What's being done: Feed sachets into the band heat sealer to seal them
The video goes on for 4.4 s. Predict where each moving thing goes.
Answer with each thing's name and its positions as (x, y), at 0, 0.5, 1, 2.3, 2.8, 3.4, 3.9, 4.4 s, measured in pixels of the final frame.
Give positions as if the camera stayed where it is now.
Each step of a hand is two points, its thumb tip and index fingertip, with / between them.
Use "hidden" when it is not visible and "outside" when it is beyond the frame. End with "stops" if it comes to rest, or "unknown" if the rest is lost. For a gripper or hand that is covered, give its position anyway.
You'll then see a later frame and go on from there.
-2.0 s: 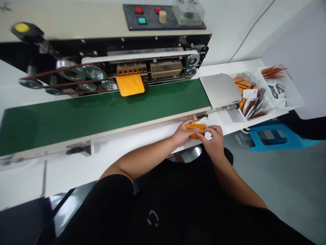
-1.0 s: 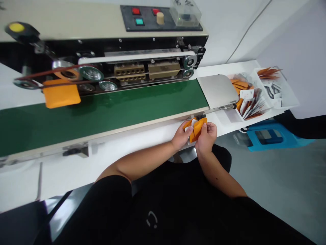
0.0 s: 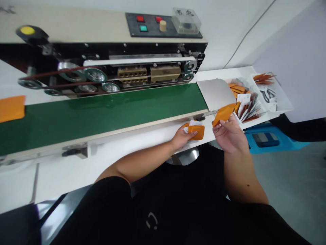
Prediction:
orange sachet: (225, 114) (209, 79) (196, 78) (136, 85) (136, 85) (136, 85) (136, 85) hidden
orange sachet: hidden hidden hidden (203, 127) (222, 91) (193, 77) (175, 81) (175, 81)
left hand: (198, 132)/(197, 125) (199, 133)/(197, 126) (199, 133)/(196, 126) (198, 133)/(197, 125) (198, 132)/(197, 126) (198, 133)/(197, 127) (198, 133)/(197, 127) (202, 139)/(200, 132)
right hand: (218, 119)/(225, 113) (212, 83)/(212, 81) (202, 80)/(201, 80) (207, 129)/(212, 130) (227, 99)/(230, 99) (201, 86)/(198, 82) (210, 123)/(210, 121) (201, 134)/(203, 130)

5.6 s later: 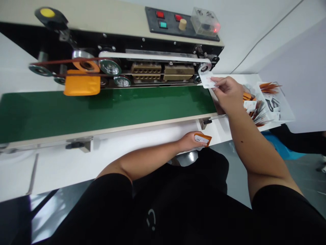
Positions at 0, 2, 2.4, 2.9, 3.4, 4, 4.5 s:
white printed sachet: (207, 80) (105, 84) (105, 84) (105, 84) (105, 84) hidden hidden
orange sachet: hidden hidden (222, 75) (206, 75) (188, 79) stops
white printed sachet: hidden (198, 139) (197, 139) (198, 138) (197, 138) (202, 138) (209, 138)
left hand: (208, 147)/(205, 140) (206, 138)/(201, 134) (206, 137)/(200, 134) (206, 137)/(201, 134) (202, 135)/(200, 132) (205, 135)/(201, 132) (203, 145)/(198, 135)

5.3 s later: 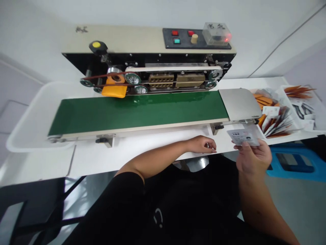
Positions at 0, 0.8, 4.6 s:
white printed sachet: (243, 137) hidden (86, 95)

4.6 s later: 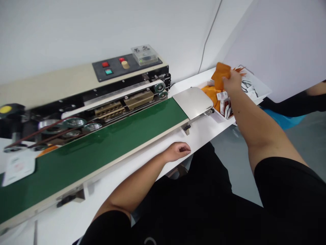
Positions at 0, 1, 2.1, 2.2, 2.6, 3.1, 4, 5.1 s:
stack of orange sachets: (222, 75) (193, 141) (185, 139) stops
orange sachet: hidden hidden (205, 133) (204, 128) (194, 110) (199, 120) (189, 98) (163, 97)
left hand: (192, 153)/(189, 152) (189, 147)/(187, 138) (184, 141)/(184, 134) stops
right hand: (225, 76)/(226, 73) (192, 144)/(193, 137) (205, 133)/(208, 130) (204, 131)/(207, 127) (203, 113)/(204, 111) (201, 121)/(207, 116) (195, 102)/(192, 97) (172, 102)/(166, 97)

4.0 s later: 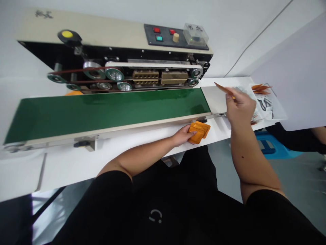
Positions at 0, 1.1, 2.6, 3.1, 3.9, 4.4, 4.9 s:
orange sachet: (225, 90) (195, 82) (181, 85) stops
orange sachet: hidden hidden hidden hidden hidden (225, 125) (212, 87)
right hand: (227, 96)/(225, 90) (200, 91)/(196, 84) (194, 99)/(194, 96) (174, 239)/(177, 216) (199, 137)/(202, 139) (226, 124)/(227, 125) (213, 91)/(215, 86)

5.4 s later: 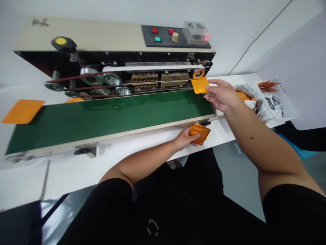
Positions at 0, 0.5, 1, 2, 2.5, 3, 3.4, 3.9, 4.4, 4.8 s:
orange sachet: (200, 85) (182, 87) (182, 87) (182, 87) (182, 87) (182, 87) (182, 87) hidden hidden hidden
orange sachet: hidden hidden hidden hidden (252, 112) (229, 95) (210, 80) (199, 84) (181, 87) (181, 87)
right hand: (203, 88)/(207, 83) (217, 123)/(222, 119) (207, 140)/(207, 137) (209, 136)/(209, 136) (243, 123)/(250, 115) (228, 100)/(232, 100) (215, 87)/(212, 88) (201, 92)/(203, 91) (215, 130)/(216, 131) (210, 134)/(210, 135)

